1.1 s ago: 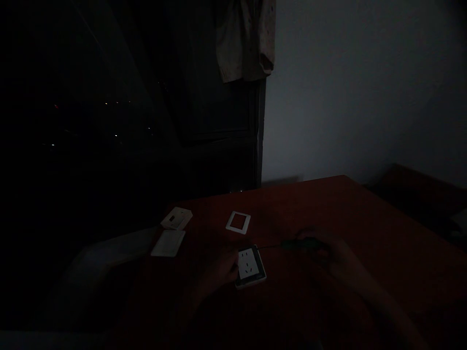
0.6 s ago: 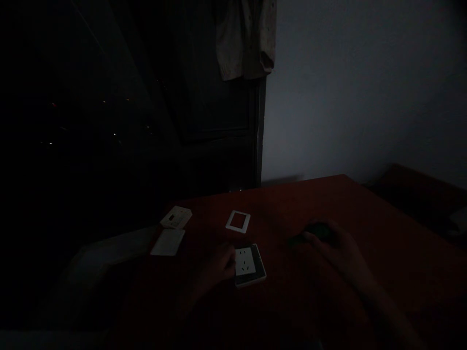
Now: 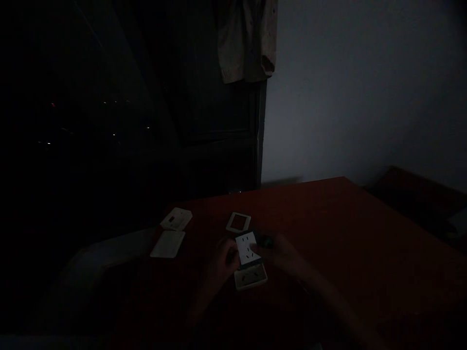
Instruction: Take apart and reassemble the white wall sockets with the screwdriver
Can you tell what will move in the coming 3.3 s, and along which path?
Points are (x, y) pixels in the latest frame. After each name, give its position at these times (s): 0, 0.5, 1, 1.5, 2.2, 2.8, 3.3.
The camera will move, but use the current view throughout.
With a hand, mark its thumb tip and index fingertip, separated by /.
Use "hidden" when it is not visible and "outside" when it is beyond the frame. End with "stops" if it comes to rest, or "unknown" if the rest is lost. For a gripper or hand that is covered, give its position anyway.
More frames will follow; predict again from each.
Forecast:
left hand: (237, 253)/(238, 254) (238, 251)/(239, 244) (237, 251)/(232, 245) (238, 255)/(238, 253) (208, 257)/(212, 252) (198, 267)/(202, 261) (253, 290)/(240, 248)

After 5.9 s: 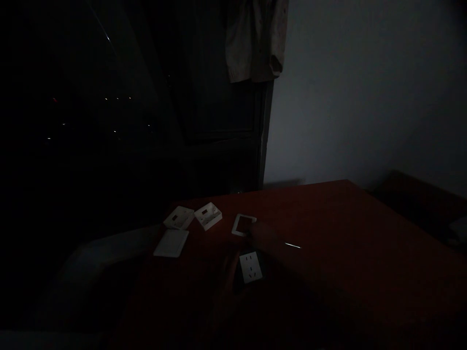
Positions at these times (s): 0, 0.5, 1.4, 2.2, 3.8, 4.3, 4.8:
green-handled screwdriver: (285, 243) (281, 264) (280, 268) (297, 276) hidden (282, 260) (294, 241)
white five-hole socket module: (251, 267) (251, 269) (251, 266) (255, 263) (254, 271) (253, 266) (222, 244)
white square socket frame: (244, 226) (253, 247) (251, 266) (256, 263) (255, 271) (254, 266) (222, 244)
left hand: (246, 284)/(241, 253) (252, 284)/(239, 247) (250, 288)/(236, 248) (251, 283)/(230, 244) (252, 291)/(252, 256) (251, 287)/(251, 255) (226, 252)/(219, 235)
right hand: (246, 239)/(247, 232) (267, 267)/(258, 261) (263, 268)/(257, 258) (272, 270)/(264, 253) unknown

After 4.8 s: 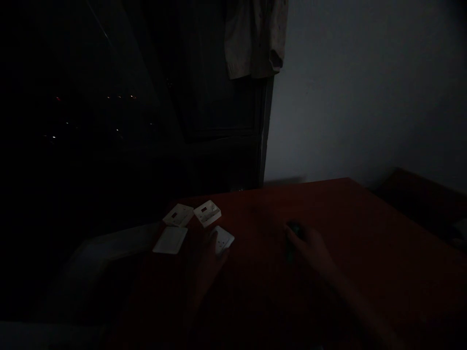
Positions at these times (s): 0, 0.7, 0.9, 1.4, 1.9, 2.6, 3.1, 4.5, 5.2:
green-handled screwdriver: (293, 239) (244, 238) (233, 231) (226, 230) stops
white five-hole socket module: (221, 241) (214, 233) (212, 233) (204, 232) stops
white square socket frame: (221, 241) (214, 233) (212, 233) (204, 232) stops
left hand: (225, 249)/(219, 233) (212, 247)/(218, 239) (212, 248)/(218, 238) (216, 249)/(221, 240) (264, 262)/(272, 257) stops
right hand: (285, 227)/(285, 233) (247, 246)/(241, 227) (233, 246)/(227, 229) (247, 245)/(240, 236) (270, 249)/(262, 242) stops

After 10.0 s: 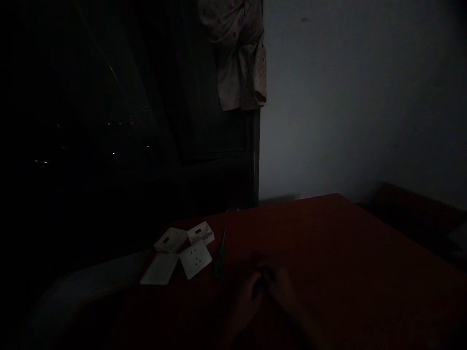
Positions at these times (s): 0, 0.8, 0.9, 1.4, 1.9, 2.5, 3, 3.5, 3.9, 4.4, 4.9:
green-handled screwdriver: (220, 254) (220, 254) (220, 254) (220, 254) (220, 254) (220, 254) (222, 254) (254, 255) (269, 263) (266, 266) (267, 267)
white five-hole socket module: (196, 259) (196, 259) (196, 259) (196, 259) (199, 257) (200, 258) (199, 259) (228, 272) (251, 288) (252, 287) (245, 285)
white square socket frame: (196, 259) (196, 259) (196, 259) (196, 259) (199, 257) (200, 258) (199, 259) (228, 272) (251, 288) (252, 287) (245, 285)
left hand: (259, 288)/(267, 279) (259, 287)/(266, 279) (259, 288)/(267, 280) (255, 283)/(262, 276) (200, 266)/(196, 244) (196, 271)/(197, 245) (199, 272)/(197, 245) (223, 289)/(225, 255) (248, 313)/(250, 271) (252, 312)/(252, 273) (243, 309)/(245, 271)
right hand: (266, 272)/(256, 268) (265, 272)/(255, 268) (265, 272)/(255, 268) (264, 272)/(255, 270) (264, 273)/(256, 270) (241, 268)/(240, 257) (215, 270)/(224, 250) (257, 258)/(253, 263) (268, 272)/(266, 267) (267, 279)/(263, 271) (267, 280)/(263, 270)

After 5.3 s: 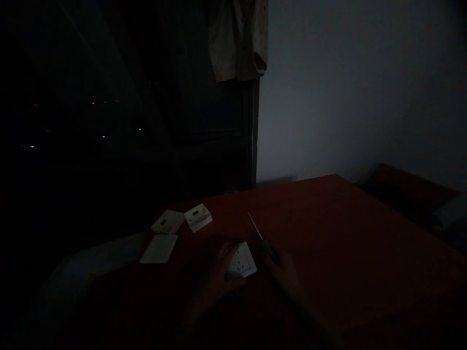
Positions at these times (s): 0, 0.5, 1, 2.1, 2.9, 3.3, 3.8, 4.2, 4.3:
green-handled screwdriver: (264, 243) (269, 241) (285, 243) (297, 297) (281, 309) (281, 308) (279, 308) (280, 303) (279, 303)
white square socket frame: (241, 262) (239, 262) (239, 262) (241, 261) (242, 260) (242, 260) (243, 261) (241, 255) (238, 246)
white socket back box: (198, 217) (198, 215) (243, 218) (270, 249) stops
left hand: (238, 279)/(240, 245) (200, 225)/(203, 219) (241, 231)/(247, 228) (241, 279)/(242, 246) (242, 279)/(244, 264) (242, 278)/(245, 264) (243, 279)/(245, 269) (243, 266)/(241, 256) (240, 257)/(237, 249)
right hand: (265, 254)/(261, 247) (267, 251)/(265, 245) (283, 254)/(280, 248) (305, 311)/(296, 290) (293, 332)/(283, 303) (295, 334)/(283, 305) (291, 335)/(279, 304) (285, 311)/(273, 294) (286, 311)/(275, 297)

